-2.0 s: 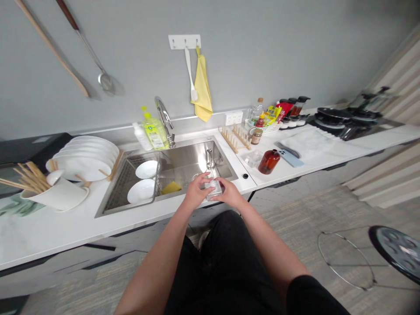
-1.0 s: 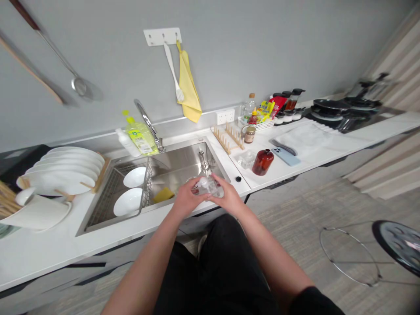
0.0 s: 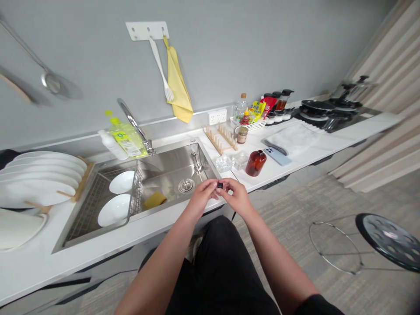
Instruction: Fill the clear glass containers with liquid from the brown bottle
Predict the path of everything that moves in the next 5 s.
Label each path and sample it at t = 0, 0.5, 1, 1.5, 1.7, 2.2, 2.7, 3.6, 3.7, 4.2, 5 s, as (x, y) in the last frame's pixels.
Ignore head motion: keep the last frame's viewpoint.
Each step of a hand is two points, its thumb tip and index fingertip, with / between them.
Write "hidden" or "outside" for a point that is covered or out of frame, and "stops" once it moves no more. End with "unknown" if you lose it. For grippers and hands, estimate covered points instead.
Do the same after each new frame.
brown bottle: (255, 164) (257, 164) (248, 178) (178, 232) (173, 242) (162, 277) (166, 292) (164, 285) (169, 297) (187, 250) (239, 171)
small black bottle cap: (220, 186) (186, 196) (155, 213) (148, 238) (136, 252) outside (123, 308) (148, 270) (150, 267) (158, 255) (242, 161)
left hand: (217, 181)/(218, 181) (186, 196)/(186, 194) (156, 216)/(152, 211) (145, 249)/(144, 238) (135, 262)/(131, 257) outside/(101, 280) outside/(126, 276) (126, 292)/(149, 256) (128, 296)/(151, 257) (159, 261)/(156, 264) (126, 223)/(130, 228)
right hand: (218, 189)/(218, 183) (243, 174)/(265, 162) (233, 188)/(249, 175) (167, 258)/(167, 229) (160, 268)/(161, 238) outside/(141, 283) outside/(146, 287) outside/(145, 288) outside/(146, 296) (182, 286)/(179, 238) (230, 186)/(248, 167)

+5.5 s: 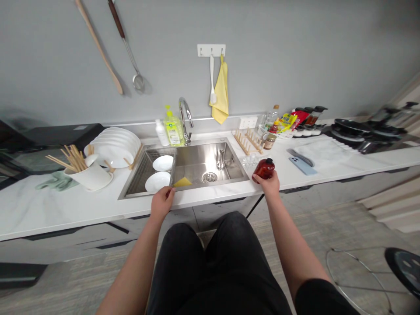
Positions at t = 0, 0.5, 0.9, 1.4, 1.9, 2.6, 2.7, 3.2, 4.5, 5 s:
brown bottle: (264, 170) (214, 230) (210, 225) (207, 225) (206, 231) (206, 227) (210, 220) (235, 193) (270, 172) (273, 171)
small black bottle cap: (270, 161) (237, 186) (195, 218) (194, 216) hidden hidden hidden (107, 198) (116, 191) (116, 191)
left hand: (174, 191)/(174, 194) (207, 222)/(205, 223) (199, 215)/(201, 217) (197, 217)/(198, 215) (194, 218)/(196, 215) (187, 214)/(190, 215) (172, 210)/(176, 212) (105, 193)/(102, 196) (135, 180)/(131, 177) (252, 171)/(247, 153)
right hand: (253, 176)/(266, 170) (214, 250)/(209, 224) (213, 237)/(211, 218) (212, 238)/(209, 221) (211, 240)/(208, 223) (212, 237)/(208, 219) (214, 232)/(212, 213) (227, 201)/(235, 187) (261, 178)/(273, 173) (274, 184)/(287, 178)

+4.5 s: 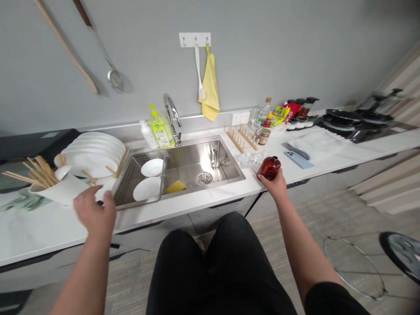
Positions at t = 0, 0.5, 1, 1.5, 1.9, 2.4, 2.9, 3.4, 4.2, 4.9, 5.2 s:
clear square glass container: (245, 160) (247, 159) (237, 181) (197, 237) (198, 231) (199, 233) (202, 232) (200, 234) (203, 223) stops
white pump cap with tube: hidden hidden (239, 173) (198, 225) (197, 225) (199, 231) (200, 228) (198, 229) (189, 211) (177, 210) (175, 209)
left hand: (117, 190)/(113, 187) (248, 169)/(242, 150) (237, 192)/(234, 172) (198, 228)/(204, 207) (209, 229)/(202, 209) (206, 230)/(202, 200) (209, 233)/(204, 198) (208, 234)/(203, 200) (194, 211)/(189, 196) (186, 209)/(176, 194) (184, 210)/(174, 196)
right hand: (259, 175)/(271, 169) (272, 181)/(286, 174) (238, 197)/(243, 172) (199, 251)/(195, 217) (197, 247)/(198, 215) (201, 247)/(200, 216) (202, 248)/(201, 214) (202, 247)/(201, 216) (200, 236)/(202, 209) stops

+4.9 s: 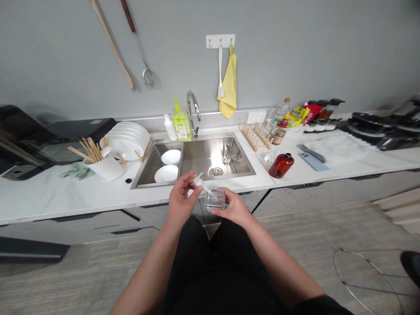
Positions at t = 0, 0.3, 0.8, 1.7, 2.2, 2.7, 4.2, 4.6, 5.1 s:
brown bottle: (281, 165) (281, 165) (281, 165) (281, 165) (281, 165) (281, 165) (244, 193) (221, 198) (229, 184)
clear square glass container: (215, 199) (215, 199) (213, 198) (222, 189) (221, 193) (204, 197) (174, 187) (174, 187) (174, 182)
white pump cap with tube: (198, 182) (197, 182) (154, 195) (119, 184) stops
left hand: (203, 187)/(195, 175) (201, 187)/(193, 176) (156, 195)/(151, 188) (120, 183)/(117, 186) (182, 196)/(178, 183) (202, 205)/(198, 188) (184, 210)/(182, 197) (174, 197)/(161, 180) (178, 190)/(171, 178)
right hand: (210, 213)/(213, 192) (210, 212)/(213, 192) (209, 209)/(213, 190) (219, 200)/(222, 184) (217, 205)/(220, 188) (205, 212)/(207, 182) (235, 203)/(245, 180) (214, 212)/(219, 186) (222, 194)/(228, 173)

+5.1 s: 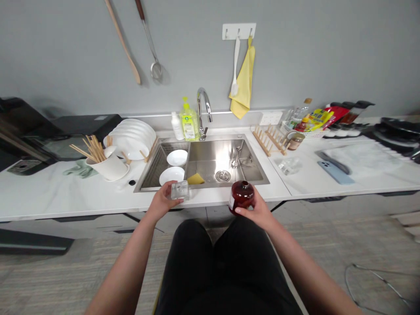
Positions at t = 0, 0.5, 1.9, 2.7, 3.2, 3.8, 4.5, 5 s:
brown bottle: (241, 197) (234, 142) (221, 157) stops
clear square glass container: (180, 190) (190, 151) (204, 154) (204, 153) stops
left hand: (184, 199)/(177, 183) (194, 160)/(185, 145) (205, 161)/(202, 148) (206, 161)/(204, 147) (207, 160)/(205, 146) stops
right hand: (234, 209)/(241, 183) (228, 155)/(234, 136) (218, 168)/(218, 155) stops

